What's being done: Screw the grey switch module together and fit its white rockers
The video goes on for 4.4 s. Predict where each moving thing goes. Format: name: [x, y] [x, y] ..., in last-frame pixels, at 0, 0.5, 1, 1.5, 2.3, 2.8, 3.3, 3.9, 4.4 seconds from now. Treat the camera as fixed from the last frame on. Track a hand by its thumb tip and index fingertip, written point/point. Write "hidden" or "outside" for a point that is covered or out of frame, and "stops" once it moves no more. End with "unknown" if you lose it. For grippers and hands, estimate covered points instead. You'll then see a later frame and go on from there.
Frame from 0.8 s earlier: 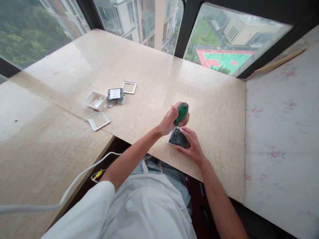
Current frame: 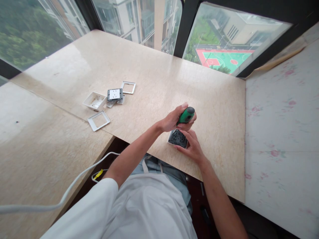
green-handled screwdriver: [181, 121] [178, 120] [150, 122] [154, 137] [157, 137] [156, 137] [154, 136] [158, 144] [165, 146]
left hand: [191, 98]/[189, 123] [179, 95]/[186, 116] [164, 115]/[164, 114] [168, 137]/[167, 132] [170, 138]/[170, 135] [170, 136]/[170, 133] [166, 130]/[165, 126] [161, 132]/[165, 129] [171, 140]/[170, 129]
right hand: [175, 146]/[178, 131] [175, 146]/[179, 129] [175, 146]/[181, 128] [181, 147]/[192, 135] [182, 147]/[193, 137] [180, 148]/[192, 138] [181, 145]/[195, 137] [184, 153]/[192, 145] [165, 156]/[171, 143]

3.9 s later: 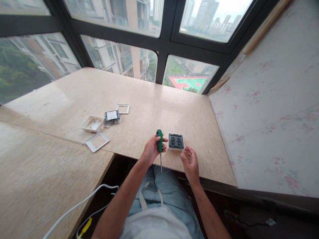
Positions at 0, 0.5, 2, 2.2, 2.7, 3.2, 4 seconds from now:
green-handled screwdriver: [160, 149] [167, 147] [206, 143] [205, 142] [204, 142] [203, 142] [201, 141]
grey socket module with white face: [112, 116] [112, 116] [112, 116] [112, 116] [111, 112] [105, 110] [104, 110]
left hand: [161, 137]/[163, 136] [171, 140]/[168, 133] [119, 128]/[120, 123] [115, 123]/[111, 116] [112, 119]/[107, 106] [110, 116]/[101, 108] [111, 126]/[111, 121]
right hand: [182, 154]/[186, 147] [169, 156]/[170, 146] [204, 141]/[204, 140] [202, 140]/[204, 139] stops

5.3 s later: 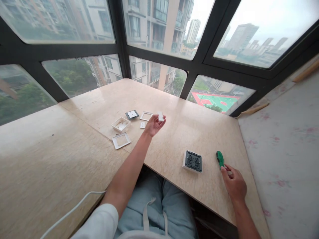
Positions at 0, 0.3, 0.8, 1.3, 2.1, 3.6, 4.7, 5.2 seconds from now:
grey switch module in white box: [193, 162] [193, 162] [193, 162] [193, 162] [193, 162] [195, 156] [191, 154] [193, 154]
white switch rocker: [161, 117] [172, 136] [172, 143] [174, 146] [166, 146] [184, 151] [185, 150] [186, 149]
left hand: [158, 115]/[160, 114] [173, 134]/[173, 133] [176, 146]/[176, 139] [177, 148]/[173, 146] [167, 141]/[172, 140] [188, 153]/[184, 149] [188, 150]/[186, 148] [191, 156]/[189, 149]
right hand: [223, 167]/[224, 165] [224, 167]/[225, 165] [224, 167]/[226, 165] [224, 167]/[226, 165] [225, 168]/[226, 166] [192, 165]/[207, 148] [190, 163]/[200, 150] [189, 163]/[203, 149]

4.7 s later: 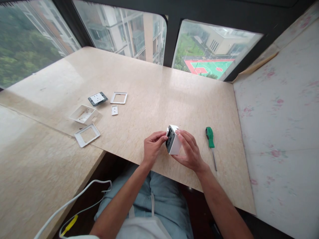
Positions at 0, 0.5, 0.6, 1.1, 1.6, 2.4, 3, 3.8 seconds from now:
white switch rocker: [167, 135] [169, 132] [170, 134] [168, 138] [169, 140] [168, 138] [167, 141] [168, 137]
left hand: [168, 136]/[167, 133] [172, 142]/[171, 132] [170, 140]/[171, 132] [168, 138]/[166, 134] [170, 139]/[170, 132] [169, 137]/[164, 130] [168, 137]/[165, 132] [173, 148]/[168, 132]
right hand: [172, 150]/[180, 136] [172, 150]/[184, 134] [173, 151]/[187, 133] [173, 156]/[190, 134] [175, 158]/[192, 133] [175, 154]/[188, 129] [174, 153]/[183, 130] [173, 151]/[181, 129]

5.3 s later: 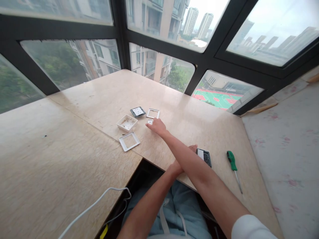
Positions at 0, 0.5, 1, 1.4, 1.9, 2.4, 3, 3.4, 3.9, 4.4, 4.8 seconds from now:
grey switch module in white box: [203, 158] [203, 155] [196, 160] [198, 157] [201, 154] [203, 156] [205, 158] [207, 160] [205, 160] stops
white switch rocker: [200, 155] [201, 152] [200, 154] [199, 155] [202, 154] [204, 155] [207, 158] stops
white switch rocker: [150, 122] [151, 124] [187, 130] [208, 146] [227, 163] [225, 163] [220, 165] [214, 159] [212, 159] [208, 158] [208, 157]
left hand: [197, 156]/[198, 146] [200, 163]/[197, 146] [200, 164]/[200, 154] [200, 166]/[199, 147] [202, 165]/[198, 142] [202, 165]/[202, 144] [204, 168]/[206, 148] [205, 169]/[209, 150] [205, 169]/[208, 150] stops
right hand: [146, 124]/[153, 122] [154, 128]/[153, 128] [188, 132]/[184, 128] [215, 150]/[209, 146] [232, 163]/[220, 155] [230, 164]/[223, 158] [223, 164]/[218, 157] [216, 161]/[214, 155] [209, 161]/[209, 154] stops

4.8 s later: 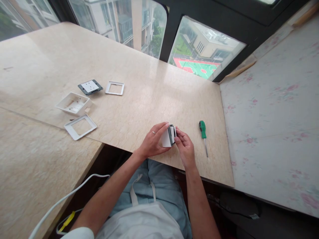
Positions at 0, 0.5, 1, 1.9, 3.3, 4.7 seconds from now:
grey switch module in white box: [168, 135] [166, 134] [165, 135] [172, 135] [174, 137] [181, 139]
white switch rocker: [172, 135] [169, 133] [168, 133] [170, 134] [171, 135] [178, 138]
white switch rocker: [175, 132] [172, 132] [171, 132] [177, 136] [178, 136] [185, 139]
left hand: [171, 145]/[170, 124] [171, 145]/[167, 122] [171, 145]/[168, 123] [171, 148]/[164, 120] [174, 137]/[167, 123] [179, 149]/[176, 127]
right hand: [175, 137]/[175, 129] [173, 139]/[172, 131] [171, 139]/[170, 132] [180, 130]/[175, 130] [177, 138]/[181, 128] [185, 138]/[187, 131]

